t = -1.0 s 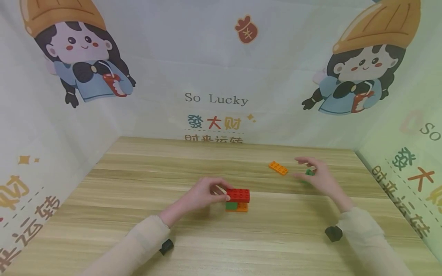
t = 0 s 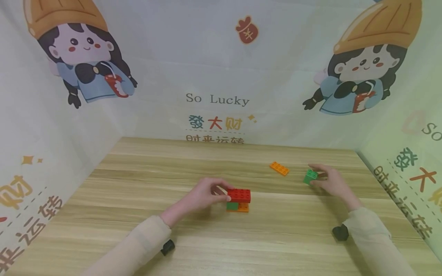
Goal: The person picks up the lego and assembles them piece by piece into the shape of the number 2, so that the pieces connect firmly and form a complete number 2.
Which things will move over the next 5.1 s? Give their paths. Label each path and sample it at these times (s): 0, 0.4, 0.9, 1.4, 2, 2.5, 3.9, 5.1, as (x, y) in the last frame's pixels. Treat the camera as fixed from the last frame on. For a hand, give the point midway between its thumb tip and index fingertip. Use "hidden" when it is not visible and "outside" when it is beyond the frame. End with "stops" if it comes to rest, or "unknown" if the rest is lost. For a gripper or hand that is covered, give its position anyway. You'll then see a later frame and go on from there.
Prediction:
green square lego brick: (311, 177) (311, 177) (306, 174) (294, 171) (279, 170) (265, 170) (247, 182) (245, 189)
right hand: (298, 171) (298, 172) (295, 169) (285, 166) (270, 166) (257, 167) (239, 178) (239, 179)

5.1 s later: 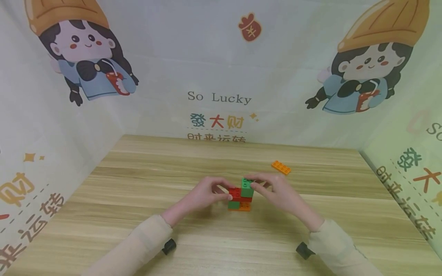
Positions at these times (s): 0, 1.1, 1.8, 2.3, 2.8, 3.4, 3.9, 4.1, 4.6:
right hand: (240, 179) (240, 180) (240, 180) (240, 180) (241, 180) (240, 180) (240, 180) (241, 180) (249, 167)

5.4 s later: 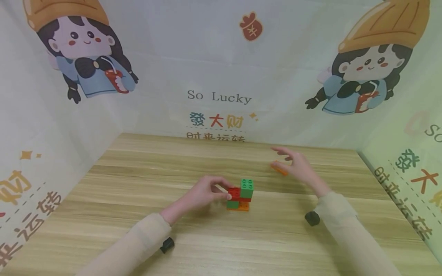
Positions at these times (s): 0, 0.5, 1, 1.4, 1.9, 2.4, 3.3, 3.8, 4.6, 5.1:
flat orange lego plate: (281, 170) (281, 170) (281, 170) (281, 170) (279, 167) (279, 167) (276, 161) (272, 158) (260, 157) (254, 158)
right hand: (263, 154) (266, 156) (267, 157) (268, 160) (269, 164) (269, 165) (268, 159) (264, 157) (252, 156) (248, 157)

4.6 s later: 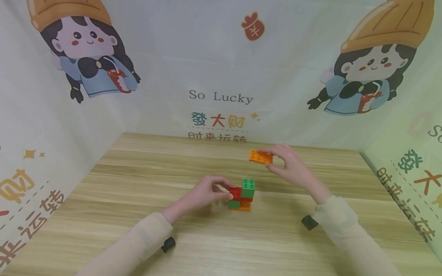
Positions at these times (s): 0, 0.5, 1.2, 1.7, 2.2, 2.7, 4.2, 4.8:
flat orange lego plate: (261, 157) (256, 158) (250, 161) (246, 166) (245, 172) (243, 177) (243, 182) (242, 182)
right hand: (254, 156) (249, 157) (243, 160) (240, 166) (239, 171) (237, 175) (240, 178) (239, 178)

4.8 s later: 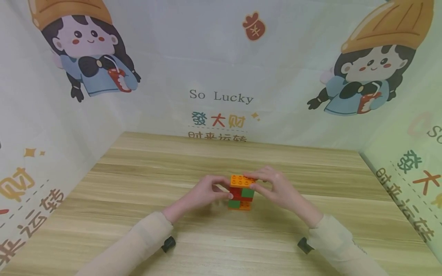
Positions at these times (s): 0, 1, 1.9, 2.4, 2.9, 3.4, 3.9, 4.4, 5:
green square lego brick: (247, 193) (247, 193) (248, 181) (248, 177) (248, 175) (248, 171) (248, 172) (250, 175) (250, 177)
flat orange lego plate: (242, 182) (242, 181) (242, 170) (242, 166) (244, 164) (244, 163) (244, 165) (245, 170) (244, 173)
red, green and orange lego assembly: (240, 200) (240, 199) (239, 195) (239, 191) (239, 189) (238, 188) (240, 187) (241, 190) (242, 191)
left hand: (228, 188) (228, 188) (229, 181) (229, 178) (229, 176) (228, 183) (229, 183) (231, 186) (231, 187)
right hand: (240, 178) (239, 178) (240, 167) (239, 171) (240, 171) (241, 169) (242, 170) (244, 173) (244, 175)

